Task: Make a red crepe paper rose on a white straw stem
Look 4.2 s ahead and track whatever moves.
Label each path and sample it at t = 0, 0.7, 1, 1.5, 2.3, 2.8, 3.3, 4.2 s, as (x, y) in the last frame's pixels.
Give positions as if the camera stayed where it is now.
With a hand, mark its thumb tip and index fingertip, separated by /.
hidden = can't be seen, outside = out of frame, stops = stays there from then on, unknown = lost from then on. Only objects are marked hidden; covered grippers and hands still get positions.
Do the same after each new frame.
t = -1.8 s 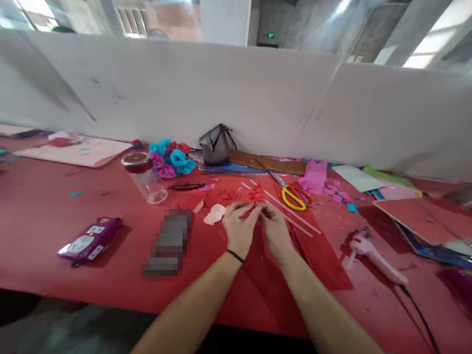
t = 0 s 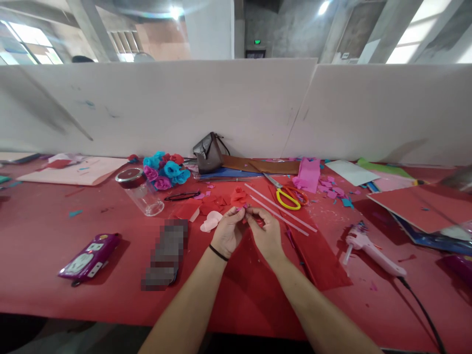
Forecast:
red crepe paper rose: (245, 211) (246, 211) (245, 212) (247, 212) (247, 212) (255, 213) (257, 212) (253, 208)
left hand: (246, 209)/(241, 209) (249, 209)/(242, 211) (250, 211)/(242, 211) (245, 210)/(241, 213) (246, 212)/(243, 213) (255, 216)/(249, 214) (259, 218)/(256, 216) (241, 207)/(241, 207)
right hand: (247, 215)/(244, 212) (251, 213)/(249, 212) (249, 214)/(248, 211) (249, 212)/(249, 210) (248, 213)/(248, 211) (252, 212)/(255, 212) unknown

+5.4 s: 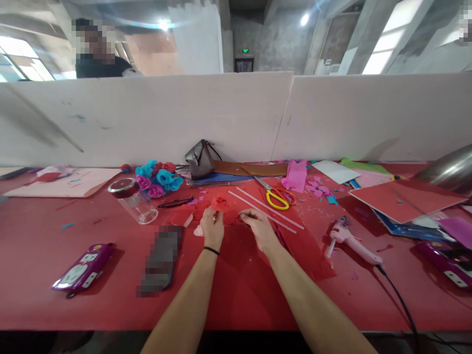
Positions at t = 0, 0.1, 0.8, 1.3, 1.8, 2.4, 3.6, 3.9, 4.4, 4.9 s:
red crepe paper rose: (241, 216) (244, 215) (240, 218) (239, 218) (240, 217) (238, 218) (232, 219) (234, 218) (235, 219) (238, 207)
left hand: (221, 210)/(223, 212) (221, 211)/(223, 213) (225, 209)/(226, 211) (224, 214)/(227, 212) (225, 213)/(226, 213) (224, 211)/(223, 211) (233, 212)/(232, 214) (235, 212)/(234, 214) (229, 211)/(229, 210) (229, 209)/(231, 208)
right hand: (240, 216)/(240, 216) (240, 217)/(240, 216) (239, 219)/(240, 217) (239, 220)/(239, 218) (239, 219)/(239, 218) (238, 219)/(237, 218) (233, 222)/(231, 223) (236, 222)/(234, 221) (237, 221)/(237, 223) (230, 205)/(236, 204)

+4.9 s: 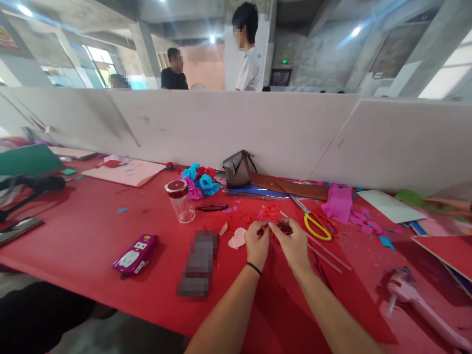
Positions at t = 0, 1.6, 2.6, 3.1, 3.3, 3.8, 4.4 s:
red crepe paper rose: (281, 228) (215, 168) (217, 172) stops
lime green paper sheet: hidden hidden (357, 303) (375, 312) (371, 307) (311, 260) (287, 239)
left hand: (268, 227)/(270, 225) (246, 234)/(243, 229) unknown
right hand: (272, 223)/(275, 223) (213, 172)/(212, 172) (246, 284)/(233, 276) outside outside/(371, 352) (360, 306)/(336, 288) (319, 265)/(320, 275)

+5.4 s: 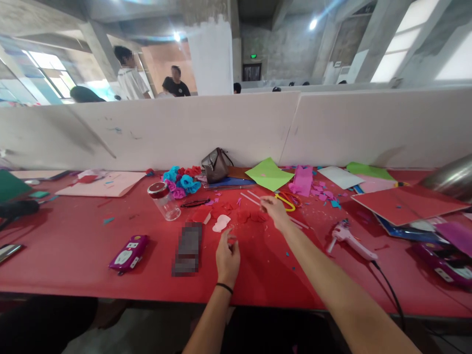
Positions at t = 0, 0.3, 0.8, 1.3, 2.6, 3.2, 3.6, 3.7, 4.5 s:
pale pink petal cutouts: (221, 223) (221, 223) (221, 223) (223, 223) (225, 240) (223, 237) stops
left hand: (234, 242)/(232, 230) (243, 249)/(244, 233) (243, 265)/(246, 252) (223, 234)/(224, 229) (237, 243)/(231, 241) (234, 245)/(234, 240) (234, 244)/(235, 239) (236, 245)/(238, 238) (251, 216)/(252, 208)
right hand: (260, 197)/(262, 194) (271, 263)/(275, 275) (300, 278)/(299, 263) (295, 294)/(286, 287) (226, 217)/(228, 215) (263, 210)/(262, 210) (265, 212)/(263, 215) (269, 211)/(267, 214) (261, 209)/(262, 208)

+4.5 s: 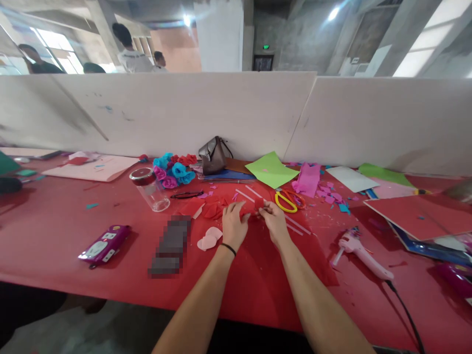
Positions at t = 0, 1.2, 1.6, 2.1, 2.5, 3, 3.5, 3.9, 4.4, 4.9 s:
red crepe paper petal strip: (251, 207) (255, 210) (252, 213) (249, 213) (249, 212) (256, 211) (253, 210) (254, 212) (255, 220) (252, 220)
left hand: (246, 215)/(248, 206) (250, 207)/(248, 208) (253, 209)/(249, 210) (251, 207)/(247, 215) (244, 206)/(242, 208) (254, 211)/(256, 208) (252, 205)/(249, 212) (247, 204)/(249, 213) (247, 230)/(248, 231) (243, 230)/(242, 228)
right hand: (258, 208)/(260, 207) (263, 202)/(259, 199) (253, 208)/(256, 215) (250, 210)/(252, 210) (257, 206)/(259, 211) (257, 210)/(261, 202) (258, 209)/(261, 203) (261, 205)/(264, 210) (267, 204)/(271, 206) (264, 206)/(268, 208)

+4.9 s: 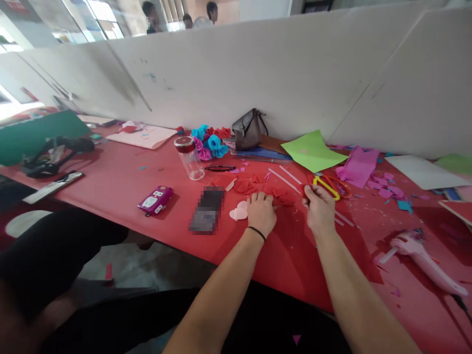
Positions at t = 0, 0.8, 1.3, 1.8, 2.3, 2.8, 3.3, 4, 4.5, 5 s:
red crepe paper petal strip: (283, 199) (288, 200) (288, 199) (289, 198) (268, 193) (268, 193) (268, 193) (286, 198) (284, 200) (281, 200)
short white straw stem: hidden hidden hidden (297, 202) (279, 210) (278, 210) (280, 211) hidden hidden hidden
left hand: (274, 207)/(273, 205) (275, 207)/(283, 196) (275, 206)/(284, 194) (276, 216)/(284, 205) (216, 230)/(208, 217) (218, 230)/(205, 218) (248, 229)/(248, 232) (278, 209)/(285, 206) (279, 201)/(281, 196) (278, 199)/(280, 199)
right hand: (303, 185)/(306, 188) (313, 183)/(313, 188) (293, 190)/(294, 191) (297, 189)/(296, 192) (283, 195)/(282, 196) (284, 195)/(282, 197) (285, 195)/(283, 196) (292, 190)/(292, 191) (286, 193)/(287, 193) (283, 194)/(284, 194)

